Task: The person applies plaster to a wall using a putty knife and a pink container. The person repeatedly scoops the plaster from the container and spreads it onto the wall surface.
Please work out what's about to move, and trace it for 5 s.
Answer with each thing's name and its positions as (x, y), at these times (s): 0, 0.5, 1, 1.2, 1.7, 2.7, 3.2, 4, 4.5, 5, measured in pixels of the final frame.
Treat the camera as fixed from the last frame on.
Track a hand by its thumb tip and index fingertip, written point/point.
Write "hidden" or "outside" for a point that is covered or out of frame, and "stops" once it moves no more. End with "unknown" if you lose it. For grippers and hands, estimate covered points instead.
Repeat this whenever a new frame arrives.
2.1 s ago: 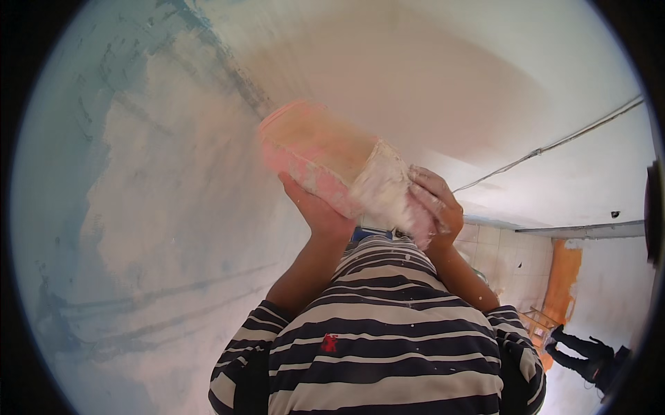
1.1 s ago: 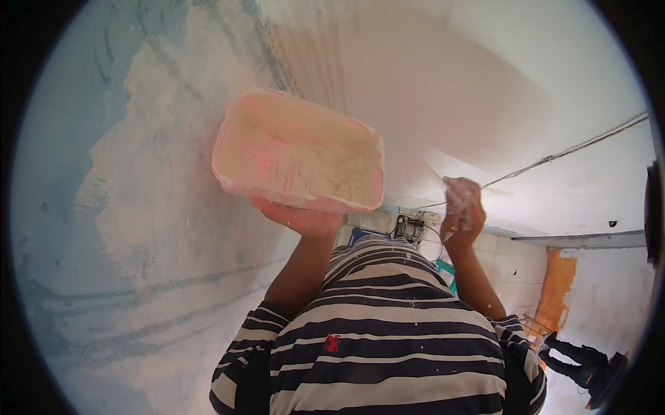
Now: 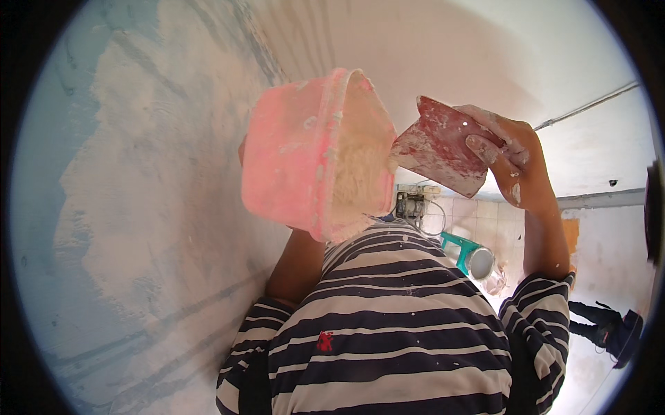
pink plastic container: (317, 156) (319, 146) (313, 131) (316, 131) (322, 129) (319, 129) (316, 130) (320, 131) stops
red putty knife: (445, 145) (429, 174) (498, 81) hidden hidden hidden hidden hidden hidden hidden
left hand: (294, 178)/(297, 122) (297, 185)/(298, 136) (262, 180)/(281, 120) (267, 173)/(272, 103) (274, 169)/(271, 117) (266, 167)/(270, 118) (262, 168)/(268, 119) (268, 166)/(273, 118) unknown
right hand: (476, 139)/(460, 112) (451, 151)/(434, 138) (527, 106)/(512, 51) unknown

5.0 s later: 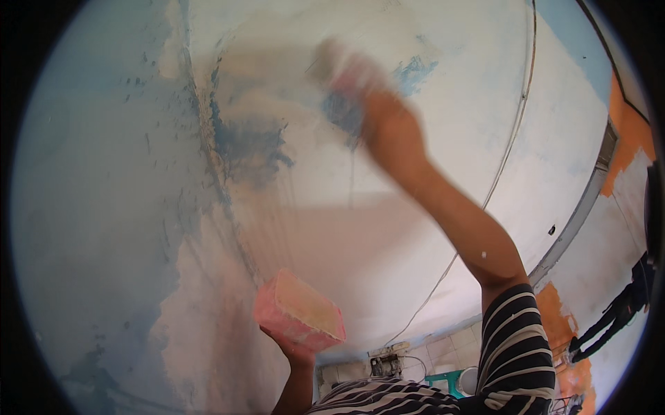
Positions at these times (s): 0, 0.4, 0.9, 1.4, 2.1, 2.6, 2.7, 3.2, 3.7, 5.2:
pink plastic container: (298, 311) (296, 312) (294, 312) hidden hidden (297, 310) (299, 309) (291, 299) (283, 284) hidden
red putty knife: (356, 77) (298, 141) (294, 166) (284, 120) (376, 35) (427, 122) (452, 93) (388, 252) (372, 317) (382, 297)
right hand: (371, 120)/(354, 86) (307, 176)/(283, 146) (310, 206)/(279, 187) (296, 144)/(266, 115) (375, 64)/(365, 20) (422, 125)/(414, 96) (467, 115)/(464, 93) (409, 266)/(405, 245) (385, 335)/(372, 324) (399, 300)/(375, 273)

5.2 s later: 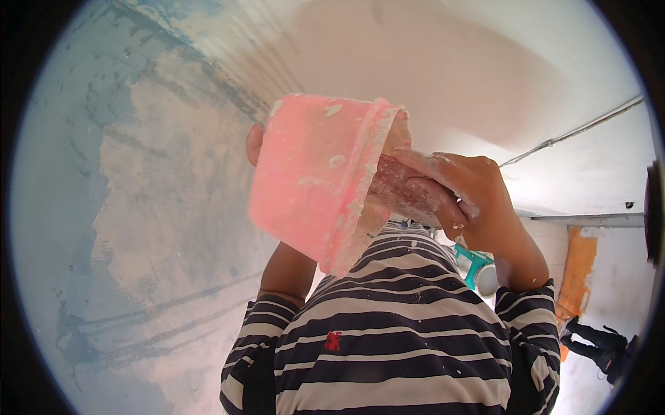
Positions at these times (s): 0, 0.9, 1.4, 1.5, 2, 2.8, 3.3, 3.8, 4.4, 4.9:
pink plastic container: hidden (342, 154) (336, 150) (336, 147) (329, 156) (326, 158) (322, 157) (318, 158) (333, 161) (338, 163)
red putty knife: (403, 189) (450, 157) hidden hidden hidden outside hidden hidden outside outside
right hand: (431, 198)/(401, 147) (472, 146)/(463, 119) unknown

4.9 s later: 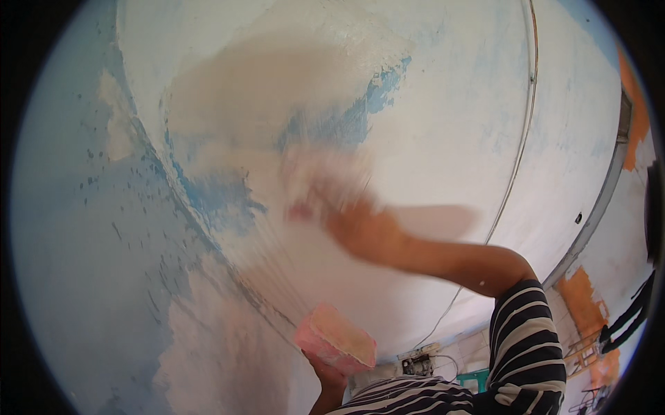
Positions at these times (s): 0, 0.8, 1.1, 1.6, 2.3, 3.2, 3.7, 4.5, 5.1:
pink plastic container: (335, 339) (334, 345) (331, 350) (326, 355) hidden hidden (328, 351) stops
red putty knife: (325, 182) (389, 30) (278, 181) (258, 172) outside outside outside (260, 135) (329, 35)
left hand: (305, 350)/(319, 325) (301, 356)/(316, 331) (299, 363)/(313, 334) (292, 366)/(303, 342) unknown
right hand: (342, 211)/(315, 189) (380, 98)/(353, 49) (310, 193)/(286, 170) (295, 177)/(268, 149) (383, 16)/outside (361, 47)/outside (357, 47)/outside (302, 165)/(263, 132) (345, 112)/(318, 62)

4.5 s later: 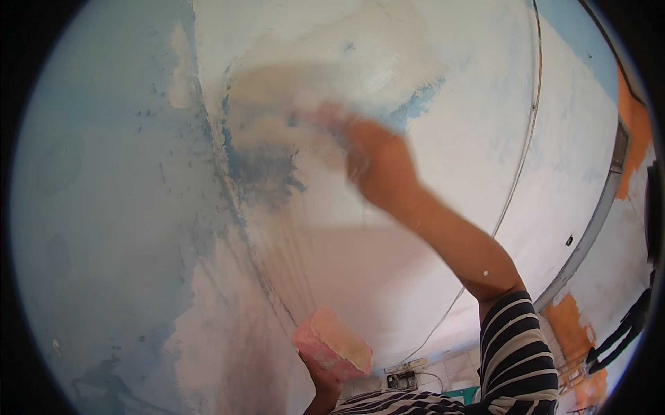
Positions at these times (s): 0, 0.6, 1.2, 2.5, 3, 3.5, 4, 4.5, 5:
pink plastic container: (334, 343) (334, 343) (317, 321) (331, 331) (338, 311) (346, 325) (339, 333) (328, 341) (325, 339)
red putty knife: (324, 119) (391, 54) (392, 258) (397, 316) (402, 303) (420, 287) (479, 65) (413, 41) (379, 84)
right hand: (354, 151)/(330, 116) (390, 116)/(381, 72) (415, 268)/(406, 253) (421, 313)/(397, 290) (419, 291)/(407, 277) (436, 289)/(410, 262) (485, 83)/(487, 56) (422, 72)/(398, 42) (391, 108)/(370, 92)

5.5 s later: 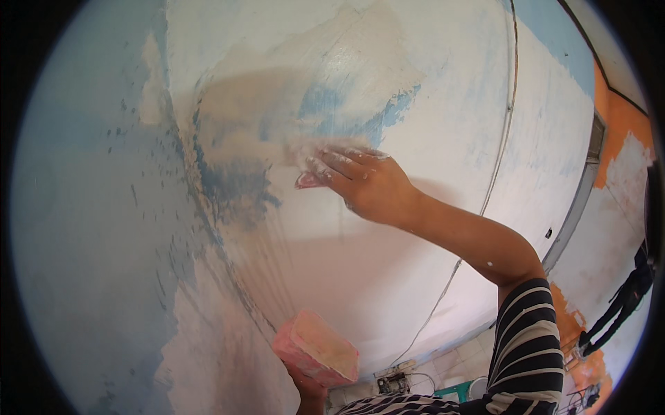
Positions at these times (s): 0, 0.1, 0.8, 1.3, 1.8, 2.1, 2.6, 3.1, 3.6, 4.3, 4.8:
pink plastic container: (315, 349) (320, 347) (320, 348) (321, 350) (321, 349) (324, 348) (322, 348) (323, 349) (325, 349) (316, 349) (300, 351)
red putty knife: (325, 163) (369, 69) (297, 137) (279, 132) (307, 70) (322, 65) (334, 52) (333, 61) (317, 128) (275, 147) (296, 141)
right hand: (342, 159)/(315, 150) (381, 89)/(357, 65) (320, 133)/(294, 120) (312, 131)/(280, 113) (339, 87)/(315, 64) (342, 89)/(321, 71) (358, 75)/(331, 58) (344, 94)/(329, 75) (309, 163)/(303, 135) (297, 188)/(279, 158) (322, 185)/(303, 161)

